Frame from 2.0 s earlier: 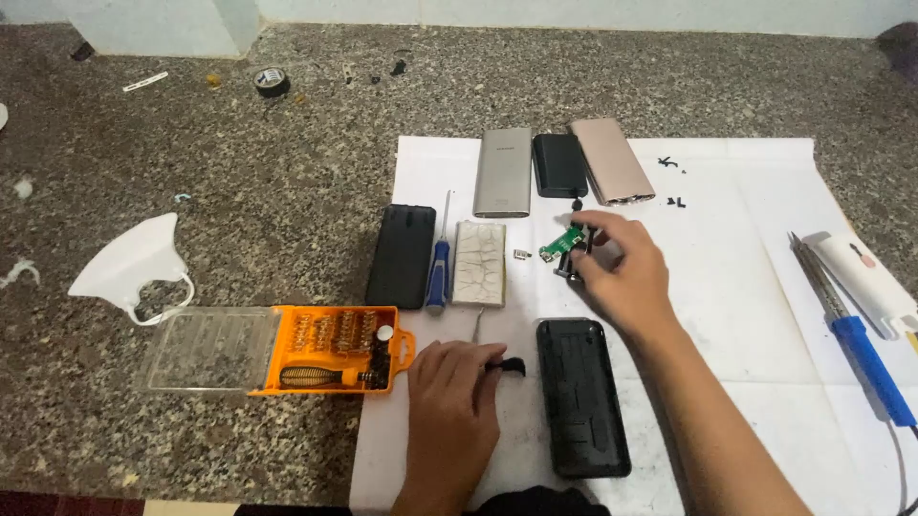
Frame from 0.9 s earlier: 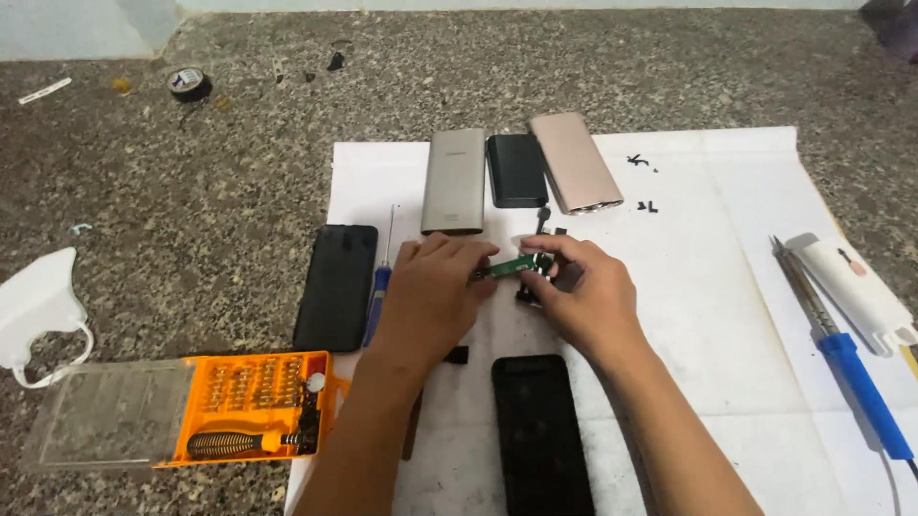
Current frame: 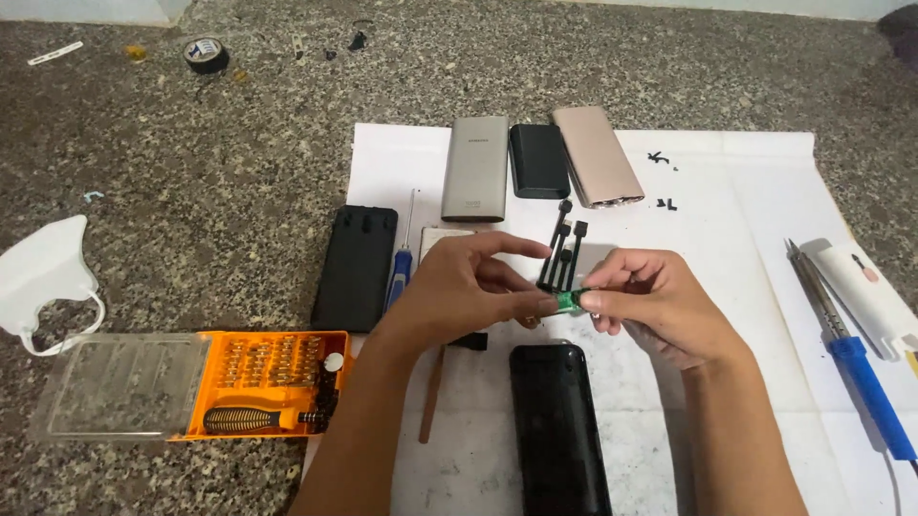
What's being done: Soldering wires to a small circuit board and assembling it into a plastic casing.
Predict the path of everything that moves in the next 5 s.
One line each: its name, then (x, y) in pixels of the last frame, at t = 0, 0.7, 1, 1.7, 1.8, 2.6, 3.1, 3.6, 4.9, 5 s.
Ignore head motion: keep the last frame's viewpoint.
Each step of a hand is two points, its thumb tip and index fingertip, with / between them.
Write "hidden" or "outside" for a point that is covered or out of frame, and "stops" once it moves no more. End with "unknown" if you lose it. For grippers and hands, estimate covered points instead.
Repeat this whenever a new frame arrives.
green circuit board: (569, 301) (567, 312) (566, 305) (565, 307) (564, 308) (560, 304) (561, 299) (565, 294) (558, 361) (556, 362)
left hand: (546, 316)/(549, 259) (536, 324)/(539, 260) (535, 327)/(538, 257) (533, 314)/(535, 256) (532, 312)/(532, 255) (535, 302)/(533, 249) (533, 294)/(528, 240) (530, 291)/(529, 251) (528, 377)/(538, 333) (529, 377)/(535, 335)
right hand: (583, 303)/(585, 292) (589, 301)/(586, 301) (590, 298)/(585, 293) (589, 301)/(583, 292) (589, 302)/(584, 294) (590, 310)/(584, 292) (584, 315)/(578, 294) (582, 306)/(580, 284) (576, 373)/(597, 349) (576, 373)/(598, 352)

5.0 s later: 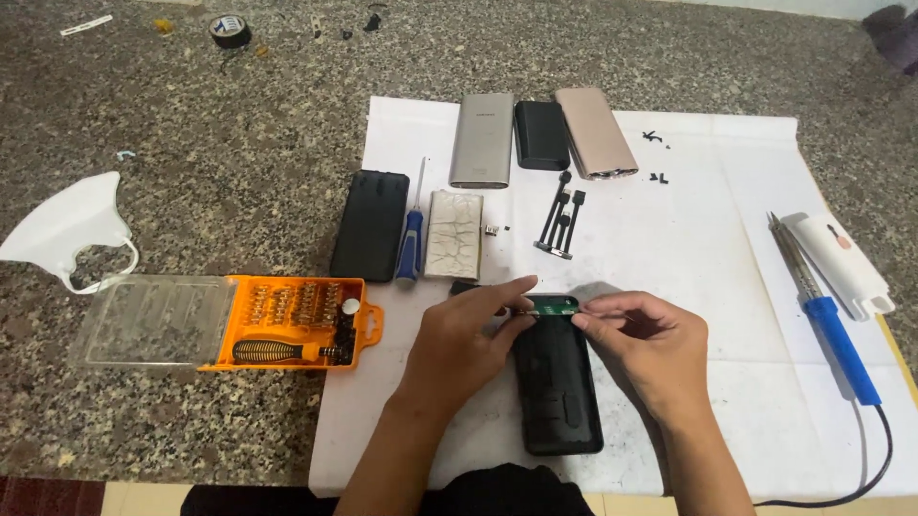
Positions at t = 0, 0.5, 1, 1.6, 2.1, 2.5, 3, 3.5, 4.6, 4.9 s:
left hand: (527, 319)/(534, 277) (534, 326)/(524, 271) (534, 322)/(522, 275) (534, 320)/(525, 271) (534, 320)/(528, 272) (535, 322)/(526, 272) (534, 320)/(526, 274) (535, 329)/(530, 275) (533, 304)/(536, 283) (538, 313)/(537, 296)
right hand: (570, 319)/(590, 302) (572, 324)/(593, 303) (572, 323)/(591, 304) (558, 321)/(576, 286) (560, 324)/(574, 287) (561, 324)/(577, 290) (555, 327)/(574, 291) (571, 315)/(570, 308) (577, 310)/(594, 296) (570, 319)/(592, 297)

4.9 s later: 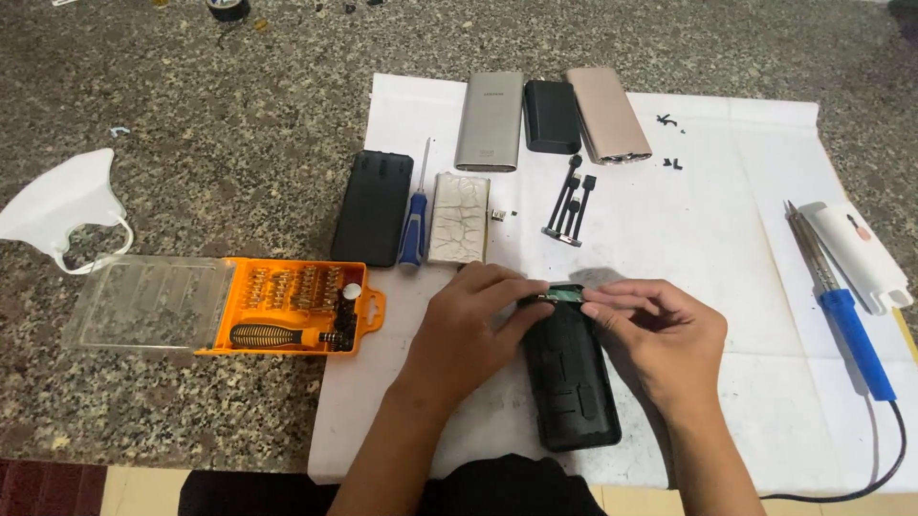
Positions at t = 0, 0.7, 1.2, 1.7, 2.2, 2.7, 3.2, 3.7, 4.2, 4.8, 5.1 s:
green circuit board: (564, 294) (563, 295) (565, 295) (562, 294) (559, 281) (616, 254) (693, 245) (698, 260) stops
small metal USB connector: (498, 215) (498, 215) (498, 215) (498, 215) (498, 215) (498, 215) (502, 214) (503, 236) hidden hidden hidden
left hand: (546, 302)/(546, 284) (538, 304)/(541, 286) (545, 301)/(541, 286) (537, 302)/(537, 289) (538, 283)/(535, 260) (504, 266)/(499, 238) (498, 224)/(506, 202) (502, 250)/(507, 221) (520, 283)/(533, 253) (481, 281)/(502, 295) (488, 280)/(498, 293)
right hand: (579, 308)/(602, 286) (573, 310)/(601, 281) (570, 309)/(593, 277) (569, 310)/(592, 277) (577, 302)/(595, 289) (635, 280)/(646, 280) (726, 274)/(715, 279) (630, 284)/(633, 281) (608, 233)/(606, 225) (549, 252)/(570, 225) (552, 249)/(596, 236)

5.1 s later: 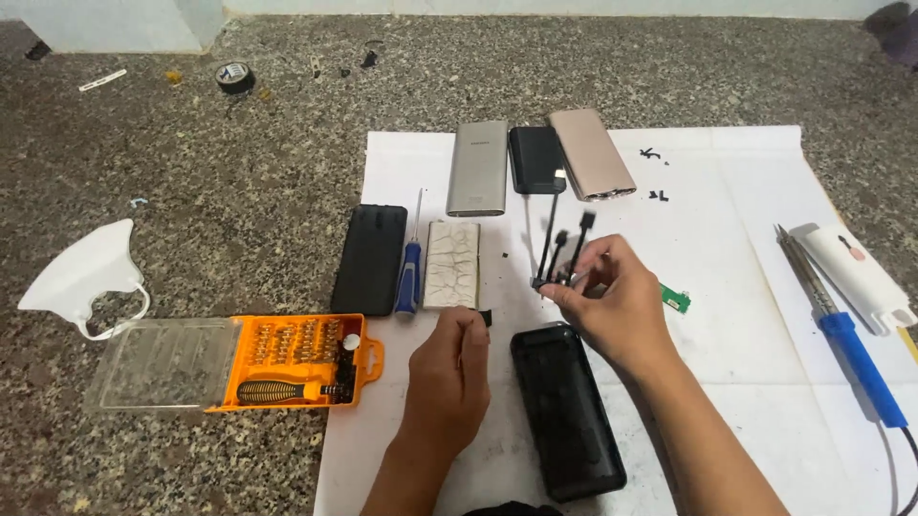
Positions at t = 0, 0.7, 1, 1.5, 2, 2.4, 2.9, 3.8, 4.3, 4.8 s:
open black plastic casing: (567, 410) (567, 410) (567, 410) (567, 410) (562, 397) (574, 294) (577, 281) stops
black multi-cable assembly: (564, 245) (611, 268) (613, 255) (605, 241) (644, 238) (685, 225) (613, 288) (512, 410) (501, 431) (514, 442)
blue-handled soldering iron: (836, 327) (836, 327) (836, 327) (836, 327) (836, 327) (836, 327) (836, 327) (834, 325) (891, 346) (844, 405)
slim metal tweezers: hidden hidden hidden hidden hidden hidden hidden (441, 382) (441, 382) (448, 363)
left hand: (477, 327)/(489, 338) (509, 330)/(508, 312) (508, 323)/(509, 299) (516, 259)/(514, 255) (544, 329)/(545, 314) (573, 235)/(569, 224) (597, 328)/(582, 293) (544, 403)/(545, 401) (525, 438)/(504, 423) (441, 372)/(450, 345)
right hand: (543, 289)/(583, 275) (574, 268)/(563, 260) (574, 258)/(565, 259) (562, 259)/(572, 247) (606, 234)/(600, 246) (653, 211)/(629, 230) (591, 312)/(643, 316) (823, 336)/(844, 309) (891, 369)/(898, 331) (860, 381)/outside

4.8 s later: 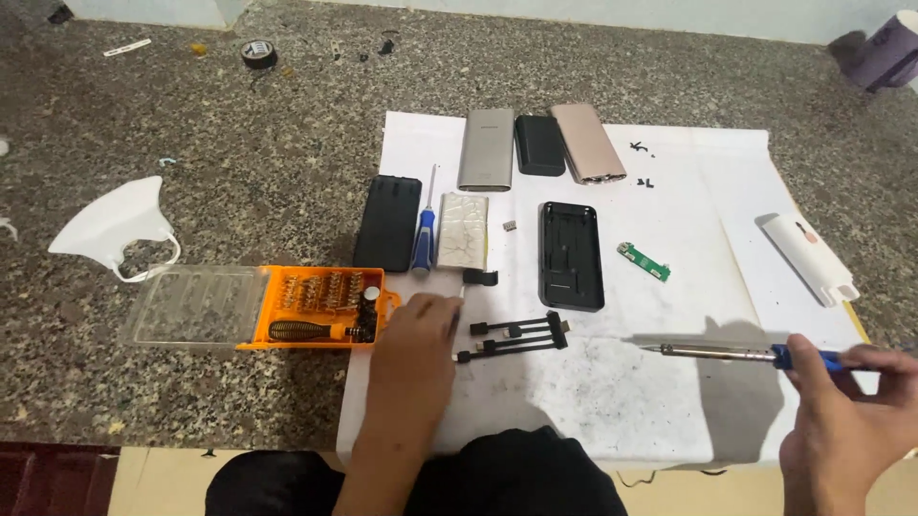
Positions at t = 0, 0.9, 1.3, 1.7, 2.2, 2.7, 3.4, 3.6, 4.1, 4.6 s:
black multi-cable assembly: (516, 337) (516, 337) (516, 337) (516, 337) (565, 315) (571, 318) (569, 317) (571, 314) (567, 307) (569, 294)
blue-handled soldering iron: (789, 355) (792, 373) (767, 365) (724, 350) (714, 349) (709, 344) (702, 342) (701, 338) (695, 321) (688, 305)
slim metal tweezers: (458, 311) (451, 295) (538, 325) (540, 314) (550, 319) stops
left hand: (450, 321)/(457, 300) (433, 348)/(437, 308) (508, 344)/(534, 321) (522, 336)/(537, 318) (518, 332)/(532, 344) (524, 336)/(539, 331) (530, 334)/(543, 323) (529, 334)/(543, 320) stops
right hand: (803, 336)/(861, 362) (802, 383)/(842, 401) (788, 372)/(814, 386) (801, 350)/(804, 326) (815, 323)/(792, 363) (807, 316)/(786, 355) (799, 311)/(778, 351) (792, 302)/(777, 345) (768, 278)/(767, 319) (749, 255)/(751, 298)

